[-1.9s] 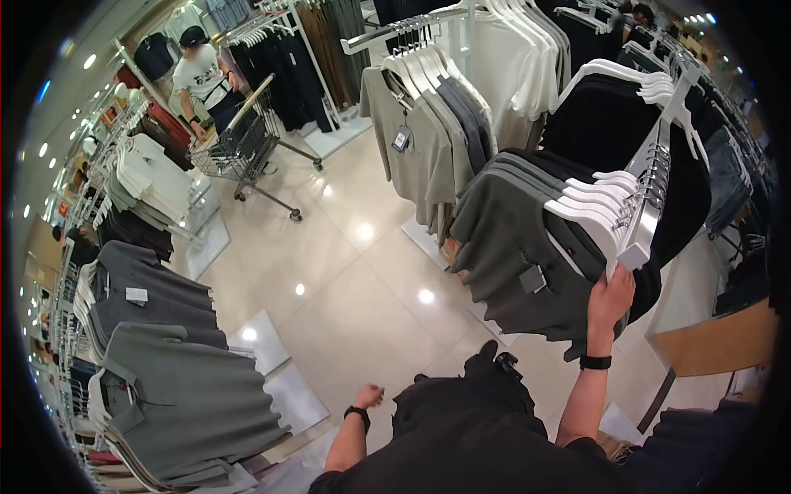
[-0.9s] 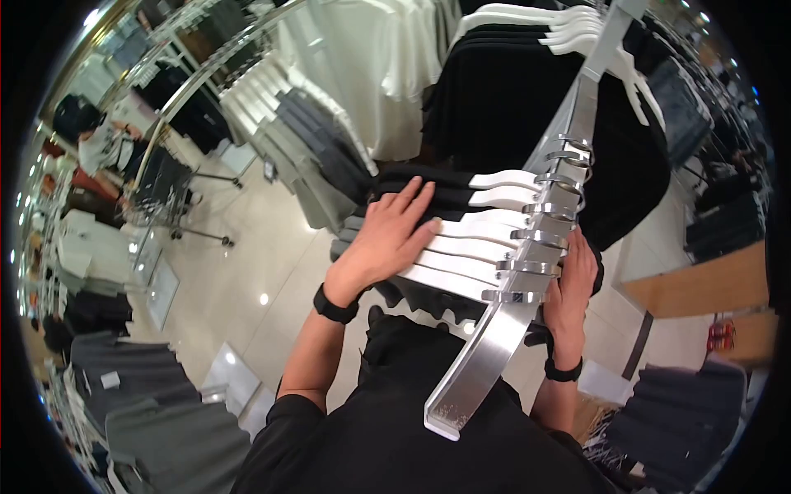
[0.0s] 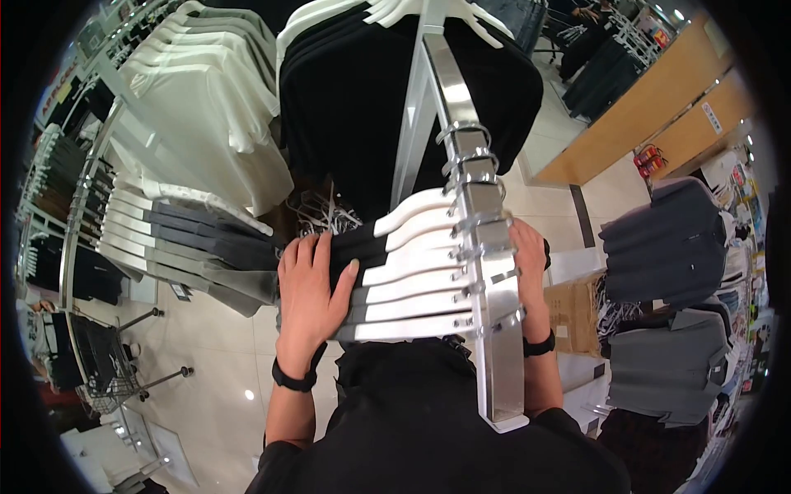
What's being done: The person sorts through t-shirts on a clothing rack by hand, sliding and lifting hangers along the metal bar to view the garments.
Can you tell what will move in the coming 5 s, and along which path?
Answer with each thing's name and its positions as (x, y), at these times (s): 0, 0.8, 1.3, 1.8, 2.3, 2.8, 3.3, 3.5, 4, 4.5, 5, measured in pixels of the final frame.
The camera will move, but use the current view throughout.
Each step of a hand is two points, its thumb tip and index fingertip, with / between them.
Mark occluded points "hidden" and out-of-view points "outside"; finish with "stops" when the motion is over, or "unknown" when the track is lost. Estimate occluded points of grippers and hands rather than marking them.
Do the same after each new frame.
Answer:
black t-shirt on white hanger: (361, 232) (369, 293) (363, 273) (487, 262) (493, 256) (473, 247) (381, 237) (380, 222) (381, 202) (356, 152) (356, 152)
black t-shirt on white hanger: (363, 246) (399, 302) (440, 257) (440, 257) (440, 257) (440, 257) (440, 257) (440, 257) (402, 259) (393, 266) (381, 242)
black t-shirt on white hanger: (368, 258) (404, 316) (414, 264) stops
black t-shirt on white hanger: (361, 275) (390, 335) (378, 287) stops
gray t-shirt on white hanger: (361, 295) (393, 352) (375, 308) stops
gray t-shirt on white hanger: (358, 314) (389, 369) (373, 330) stops
gray t-shirt on white hanger: (365, 333) (380, 389) (369, 350) stops
left hand: (352, 266)/(325, 234) (354, 325)/(334, 291) (349, 333)/(331, 292) (349, 268)/(340, 239) (360, 270)/(350, 247) (356, 267)/(336, 248) (327, 232)/(302, 221) (326, 205)/(299, 199) (346, 272)/(344, 247) (344, 293)/(336, 278) (330, 269)/(319, 251)
right hand: (500, 241)/(502, 219) (518, 296)/(521, 274) (550, 282)/(546, 261) (516, 260)/(522, 249) (521, 262)/(529, 252) (511, 261)/(516, 247) (508, 228)/(518, 216) (501, 201)/(516, 194) (514, 180)/(527, 173) (511, 276)/(509, 261) (509, 248)/(509, 233)

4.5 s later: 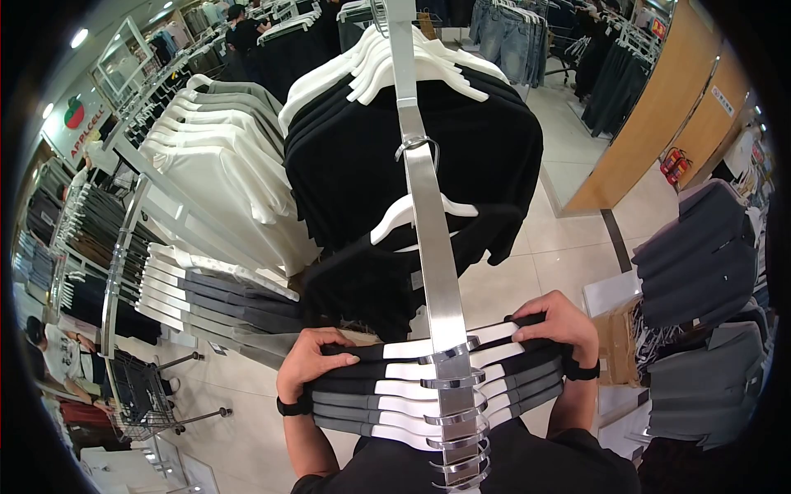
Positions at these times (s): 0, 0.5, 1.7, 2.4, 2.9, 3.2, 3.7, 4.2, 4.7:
black t-shirt on white hanger: (377, 352) (371, 328) (387, 285) (349, 243) stops
black t-shirt on white hanger: (371, 370) (371, 370) (371, 370) (372, 358) (367, 331) (384, 303) (386, 295) (357, 255) (357, 255)
black t-shirt on white hanger: (363, 387) (363, 387) (363, 387) (363, 387) (363, 387) (363, 387) (363, 387) (362, 373) (366, 366)
left hand: (356, 360)/(350, 346) (342, 339)/(333, 323) (327, 279)/(309, 271) (349, 367)/(346, 350) (336, 346)/(330, 331) (336, 298)/(326, 295) (331, 292)/(320, 269) (351, 393)/(352, 370) (345, 375)/(344, 361)
right hand: (515, 339)/(516, 322) (516, 309)/(517, 292) (519, 249)/(534, 233) (517, 348)/(517, 327) (521, 313)/(521, 296) (525, 269)/(531, 256) (526, 264)/(533, 250) (520, 369)/(514, 350) (525, 359)/(527, 339)

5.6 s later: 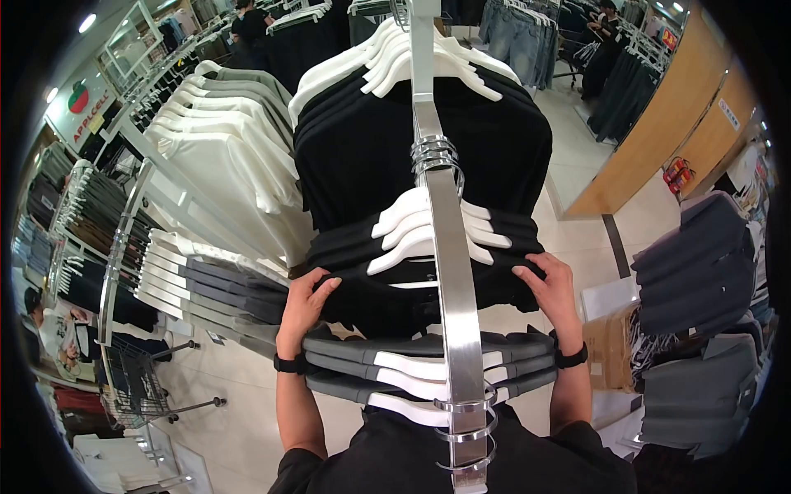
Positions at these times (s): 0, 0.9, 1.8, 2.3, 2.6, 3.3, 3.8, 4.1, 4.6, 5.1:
black t-shirt on white hanger: (395, 299) (352, 262) stops
gray t-shirt on white hanger: (366, 354) (373, 367) (369, 370) (366, 341) (396, 313) (354, 277) stops
gray t-shirt on white hanger: (365, 372) (365, 372) (365, 372) (365, 372) (365, 372) (365, 372) (380, 376) (382, 364) stops
left hand: (338, 280)/(330, 276) (358, 383)/(358, 362) (356, 383)/(357, 363) (333, 349)/(328, 334) (339, 298)/(326, 302) (316, 318)/(300, 308) (346, 388)/(348, 369) (343, 369)/(340, 351) (348, 381)/(342, 355) (351, 380)/(345, 358)
right hand: (515, 270)/(528, 258) (520, 374)/(515, 358) (522, 371)/(514, 354) (522, 332)/(523, 321) (523, 280)/(535, 273) (540, 302)/(549, 293) (522, 387)/(519, 372) (519, 355)/(519, 345) (517, 341)/(521, 322) (519, 358)/(516, 330)

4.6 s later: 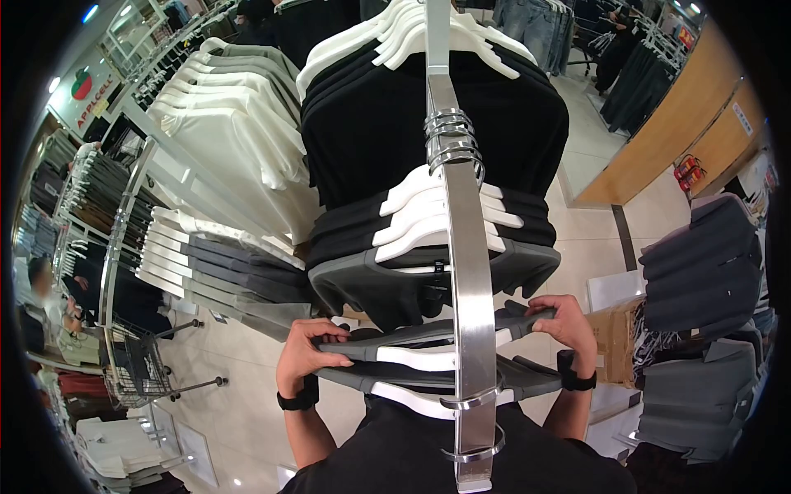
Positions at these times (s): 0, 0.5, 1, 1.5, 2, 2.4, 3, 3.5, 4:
gray t-shirt on white hanger: (383, 348) (383, 348) (406, 304) (403, 297) (511, 254) stops
gray t-shirt on white hanger: (370, 385) (370, 385) (370, 385) (370, 385) (403, 367) (404, 351) (413, 299) (425, 295) (490, 285)
left hand: (350, 363)/(345, 336) (353, 362)/(348, 339) (349, 284)/(339, 279) (347, 285)/(336, 278) (366, 396)/(362, 365) (372, 364)/(356, 346) (379, 307)/(357, 291) (379, 293)/(332, 274) (367, 284)/(333, 252)
right hand: (525, 328)/(530, 308) (526, 346)/(525, 317) (527, 273)/(541, 264) (526, 274)/(540, 265) (524, 406)/(518, 378) (531, 368)/(527, 351) (501, 287)/(537, 274) (496, 279)/(528, 249) (493, 275)/(523, 246)

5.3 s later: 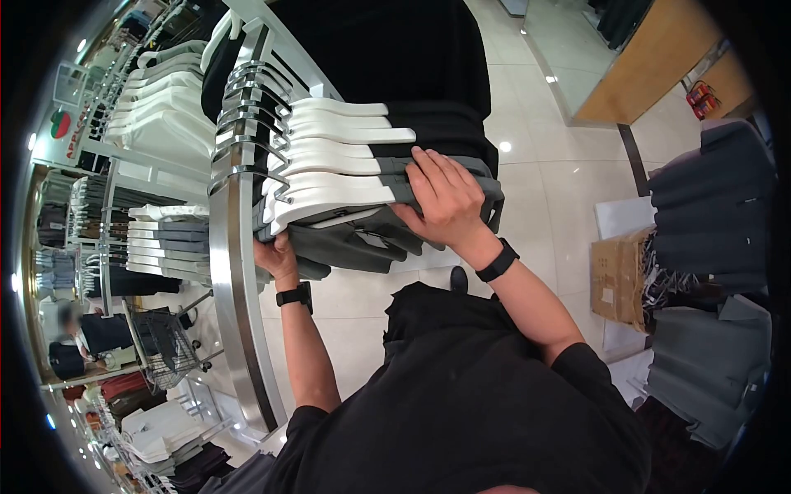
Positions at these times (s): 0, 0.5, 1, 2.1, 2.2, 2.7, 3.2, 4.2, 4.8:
gray t-shirt on white hanger: (358, 235) (351, 239) (352, 238) (302, 277) (301, 278) (294, 298) (277, 350) (291, 372) (269, 365)
left hand: (280, 224)/(249, 214) (281, 224)/(249, 216) (282, 226)/(245, 215) (281, 230)/(245, 219) (280, 230)/(245, 219) (278, 246)/(241, 230) (275, 316)/(265, 303) (291, 326)/(293, 324) (271, 295)/(271, 287)
right hand: (398, 196)/(412, 165) (397, 195)/(412, 165) (402, 194)/(412, 168) (403, 192)/(409, 167) (402, 192)/(407, 166) (405, 212)/(412, 186) (410, 309)/(430, 286) (440, 309)/(456, 291) (423, 272)/(444, 252)

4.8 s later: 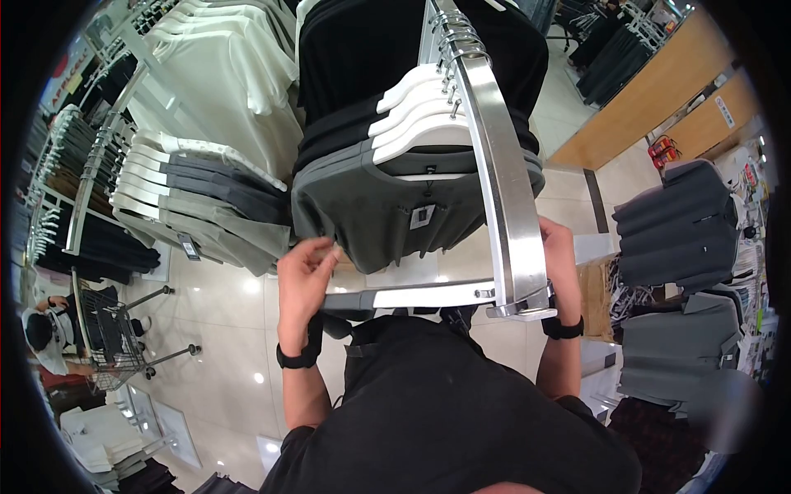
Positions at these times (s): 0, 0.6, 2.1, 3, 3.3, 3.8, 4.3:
gray t-shirt on white hanger: (353, 149) (353, 149) (353, 149) (353, 149) (396, 201) (399, 212) (409, 221)
gray t-shirt on white hanger: (398, 207) (403, 208) (396, 281) (397, 265) stops
left hand: (336, 250)/(330, 244) (331, 222)/(299, 181) (330, 258)/(322, 287) (329, 242)/(298, 185) (352, 246)/(316, 165) (337, 237)/(306, 182) (301, 250)/(298, 241)
right hand: (513, 230)/(521, 220) (506, 206)/(526, 169) (527, 246)/(529, 252) (526, 227)/(541, 194) (506, 211)/(531, 157) (501, 203)/(528, 170) (522, 231)/(536, 243)

